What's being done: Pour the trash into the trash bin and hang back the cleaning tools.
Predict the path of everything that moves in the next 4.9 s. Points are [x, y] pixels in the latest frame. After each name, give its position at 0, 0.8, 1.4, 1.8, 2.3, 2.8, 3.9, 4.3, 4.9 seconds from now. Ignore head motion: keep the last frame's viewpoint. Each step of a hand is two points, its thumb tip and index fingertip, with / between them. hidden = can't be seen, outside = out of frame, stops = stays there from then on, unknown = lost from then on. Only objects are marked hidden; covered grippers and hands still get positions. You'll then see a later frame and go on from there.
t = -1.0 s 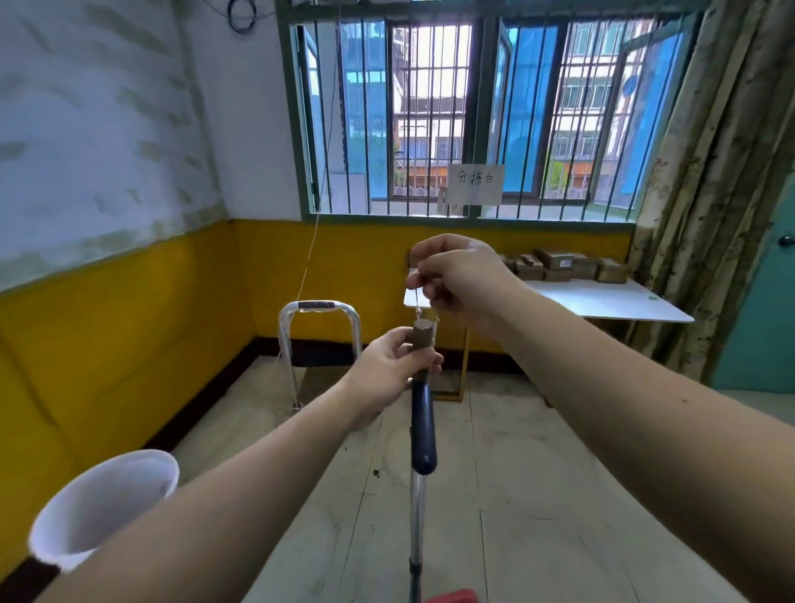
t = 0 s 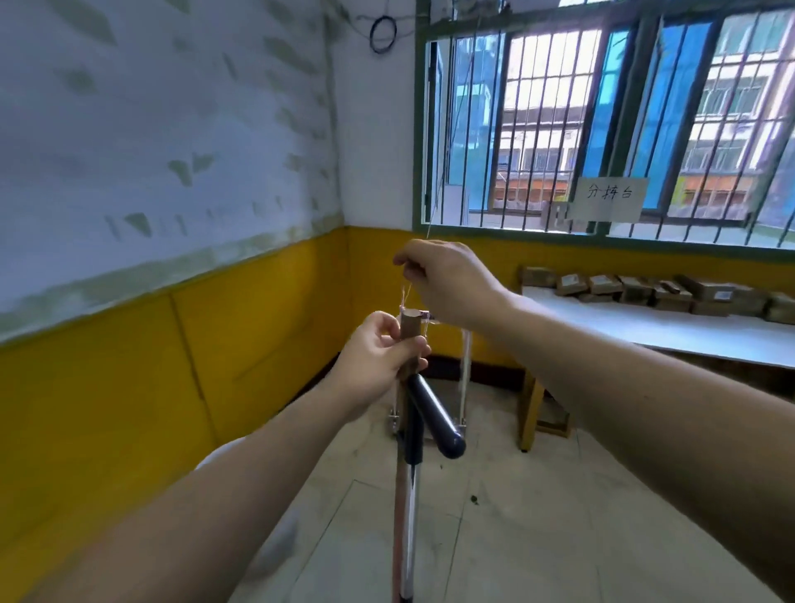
broom and long-handled dustpan set: [409, 485] [241, 422] outside outside outside outside outside outside outside
left hand: [423, 335]/[408, 329] [212, 313]/[196, 310] outside outside outside outside outside outside outside
right hand: [408, 260]/[392, 253] [196, 254]/[203, 267] outside outside outside outside outside outside outside

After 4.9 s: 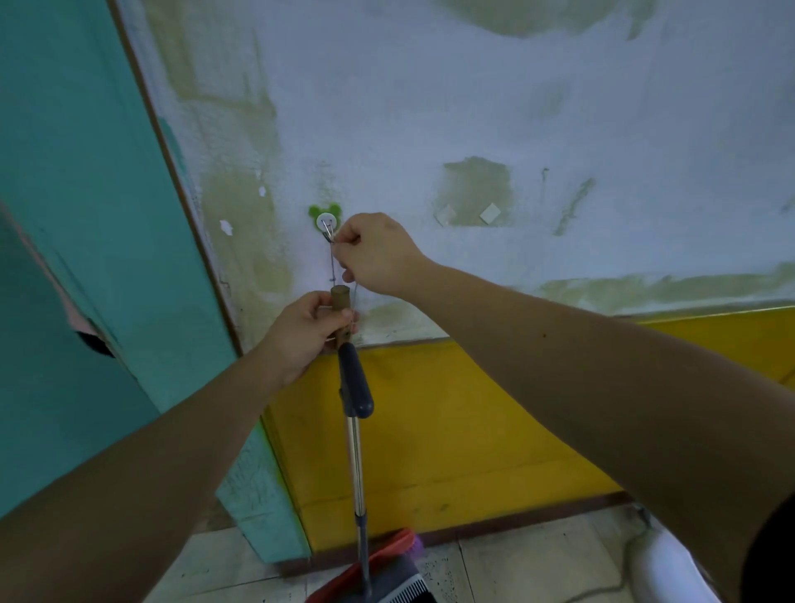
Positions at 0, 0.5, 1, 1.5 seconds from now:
broom and long-handled dustpan set: [355, 454] [340, 456] [334, 462] [330, 478]
left hand: [348, 311]/[348, 305] [341, 317]/[342, 312] [343, 316]/[344, 308] [338, 337]/[340, 320]
right hand: [338, 243]/[338, 253] [335, 248]/[337, 260] [335, 252]/[332, 256] [337, 281]/[338, 269]

